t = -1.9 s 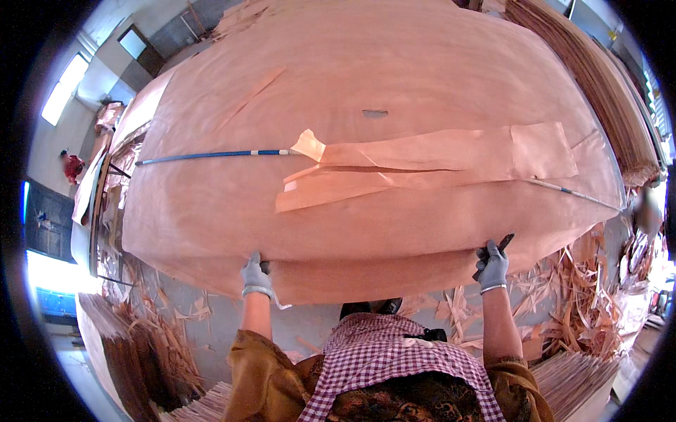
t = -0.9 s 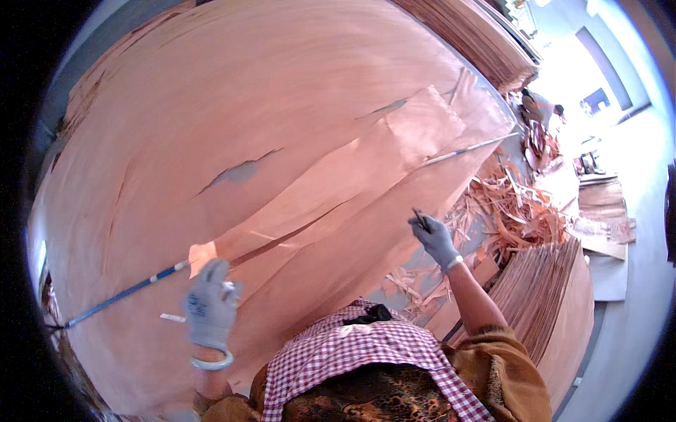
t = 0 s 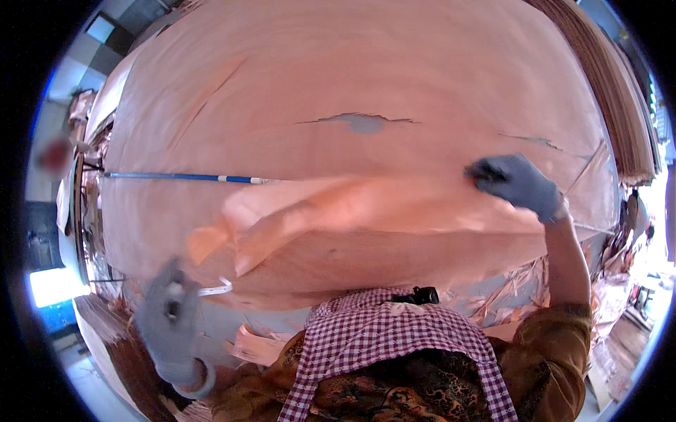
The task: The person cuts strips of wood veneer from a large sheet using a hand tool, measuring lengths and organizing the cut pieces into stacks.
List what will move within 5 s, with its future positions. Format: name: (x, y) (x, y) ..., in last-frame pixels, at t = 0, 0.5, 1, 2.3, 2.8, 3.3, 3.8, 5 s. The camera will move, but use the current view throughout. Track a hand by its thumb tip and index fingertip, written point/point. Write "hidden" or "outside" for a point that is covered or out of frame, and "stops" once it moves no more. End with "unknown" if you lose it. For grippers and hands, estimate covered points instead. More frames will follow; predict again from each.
black utility knife: (486, 175) (406, 133) (439, 263) (449, 156) (447, 146) (440, 151) (439, 145) (410, 126)
long split veneer strip: (380, 204) (368, 164) (386, 166) (375, 171) (371, 175) (353, 180) (364, 179) (347, 171)
large veneer sheet: (354, 253) (354, 253) (355, 233) (346, 220) stops
white perforated tape strip: (214, 289) (265, 295) (295, 297) (241, 216) (246, 204) (245, 207) (244, 210) (245, 204)
left hand: (191, 292)/(170, 263) (277, 286)/(276, 266) (280, 295)/(283, 274) (300, 176)/(296, 163) (302, 163)/(302, 154) (282, 146)/(280, 143) (308, 157)/(305, 138) (322, 155)/(316, 138)
right hand: (479, 186)/(471, 173) (407, 138)/(403, 127) (438, 272)/(444, 260) (451, 163)/(454, 146) (447, 149)/(449, 144) (439, 156)/(440, 151) (438, 153)/(441, 150) (416, 142)/(419, 140)

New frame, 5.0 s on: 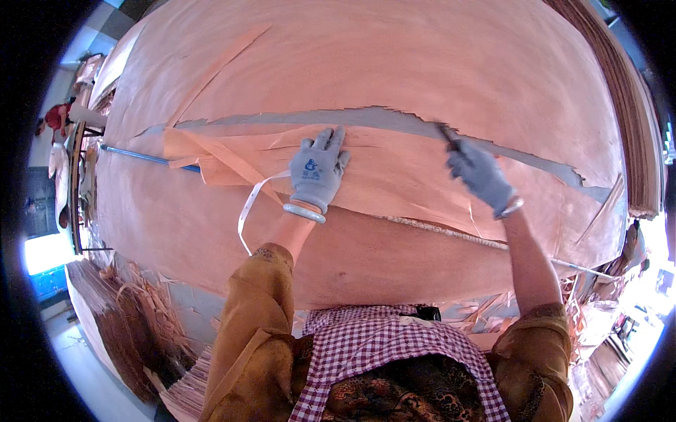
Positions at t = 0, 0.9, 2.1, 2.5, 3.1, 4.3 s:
black utility knife: (449, 137) (388, 163) (462, 207) (437, 209) (464, 104) (431, 156)
long split veneer strip: (370, 174) (389, 193) (406, 176) (415, 168) (413, 132) (386, 161)
white perforated tape strip: (249, 203) (266, 190) (279, 171) hidden hidden (198, 184)
left hand: (344, 153)/(339, 133) (380, 171)/(381, 142) (377, 152)/(372, 146) (371, 150)/(369, 145) (371, 149)/(378, 144) (322, 195)/(302, 164)
right hand: (454, 157)/(456, 153) (408, 180)/(408, 176) (456, 228)/(464, 213) (447, 226)/(452, 208) (487, 115)/(486, 108) (431, 163)/(431, 158)

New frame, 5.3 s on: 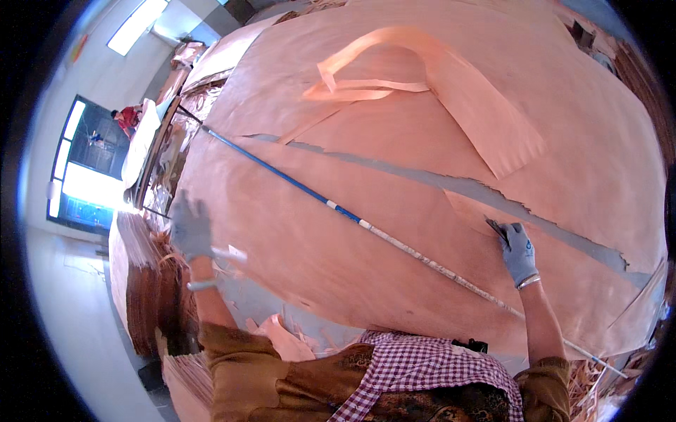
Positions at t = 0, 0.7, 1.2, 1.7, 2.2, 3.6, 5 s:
black utility knife: (497, 230) (504, 274) (534, 245) (527, 247) (513, 260) (521, 274) (518, 259)
white perforated tape strip: (230, 253) (468, 314) (503, 287) (501, 289) (499, 287) (501, 284) (492, 284)
left hand: (197, 204)/(184, 194) (486, 264)/(500, 233) (504, 220)/(512, 208) (481, 238)/(492, 222) (485, 243)/(492, 225) (476, 240)/(473, 235) (483, 222)/(486, 208)
right hand: (505, 238)/(504, 230) (490, 290)/(485, 290) (521, 260)/(521, 258) (515, 261)/(516, 263) (520, 271)/(524, 270) (512, 283)/(511, 280) (511, 271)/(509, 276)

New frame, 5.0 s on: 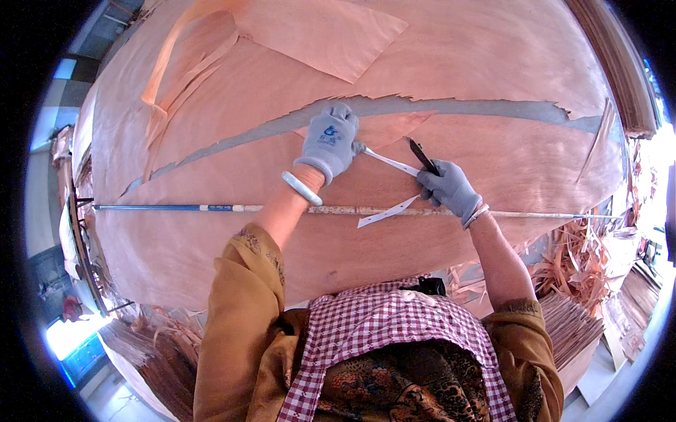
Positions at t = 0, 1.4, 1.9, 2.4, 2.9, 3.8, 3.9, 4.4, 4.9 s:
black utility knife: (424, 158) (514, 165) (455, 173) (456, 128) (448, 124) (433, 113) (392, 118) (307, 118) (307, 153)
white perforated tape strip: (407, 200) (474, 161) (422, 179) (465, 195) (461, 191) (413, 130) (426, 178) (375, 155) (372, 186)
left hand: (358, 141)/(353, 125) (378, 181)/(384, 153) (417, 173)/(417, 174) (413, 124)/(408, 131) (406, 117)/(407, 110) (366, 166)/(358, 138) (344, 173)/(331, 145) (327, 165)/(311, 141) (323, 161)/(314, 139)
right hand: (421, 175)/(423, 182) (496, 179)/(484, 172) (442, 191)/(431, 185) (448, 147)/(448, 151) (445, 141)/(449, 149) (424, 133)/(418, 132) (384, 134)/(381, 134) (316, 134)/(320, 133) (312, 167)/(322, 167)

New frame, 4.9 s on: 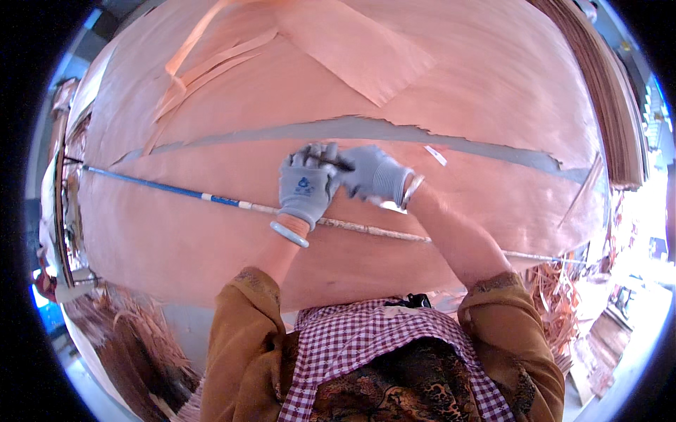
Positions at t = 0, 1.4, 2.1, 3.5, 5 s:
black utility knife: (333, 162) (200, 345) (140, 346) (64, 234) (89, 153)
long blue and white pole: (264, 209) (264, 209) (264, 209) (264, 209) (76, 167)
white perforated tape strip: (389, 206) (206, 357) (148, 364) (62, 242) (88, 192)
left hand: (339, 173)/(334, 150) (202, 366)/(197, 359) (149, 374)/(149, 375) (59, 242)/(60, 242) (85, 193)/(89, 192)
right hand: (336, 177)/(342, 179) (210, 358)/(214, 352) (147, 356)/(151, 353) (64, 243)/(66, 233) (88, 156)/(92, 156)

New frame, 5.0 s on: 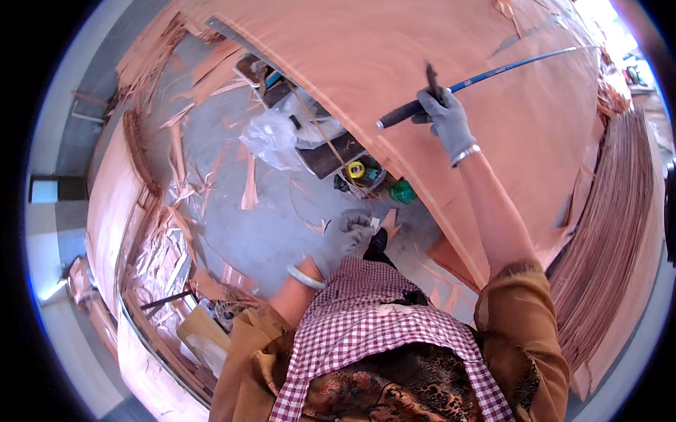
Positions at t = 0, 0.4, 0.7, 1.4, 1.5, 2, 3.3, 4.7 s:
black utility knife: (434, 84) (506, 240) (487, 280) (470, 334) (465, 346) (418, 346) (429, 368) (560, 415)
long blue and white pole: (512, 65) (555, 131) (558, 169) (572, 217) (575, 225) (480, 120) (481, 295) (552, 414)
large veneer sheet: (507, 132) (507, 132) (507, 132) (507, 132) (507, 132) (507, 132) (590, 159) (605, 290)
white perforated tape strip: (375, 223) (406, 191) hidden hidden hidden hidden hidden hidden
left hand: (371, 230)/(372, 226) (407, 199)/(407, 198) (411, 183)/(410, 179) (366, 178)/(384, 164) (380, 164)/(398, 149) (487, 73)/(486, 56) (618, 205)/(622, 182) (549, 325)/(546, 322)
right hand: (423, 96)/(422, 100) (486, 247)/(493, 225) (474, 289)/(491, 269) (460, 328)/(457, 333) (456, 339)/(453, 344) (409, 347)/(413, 342) (427, 357)/(422, 357) (558, 417)/(553, 410)

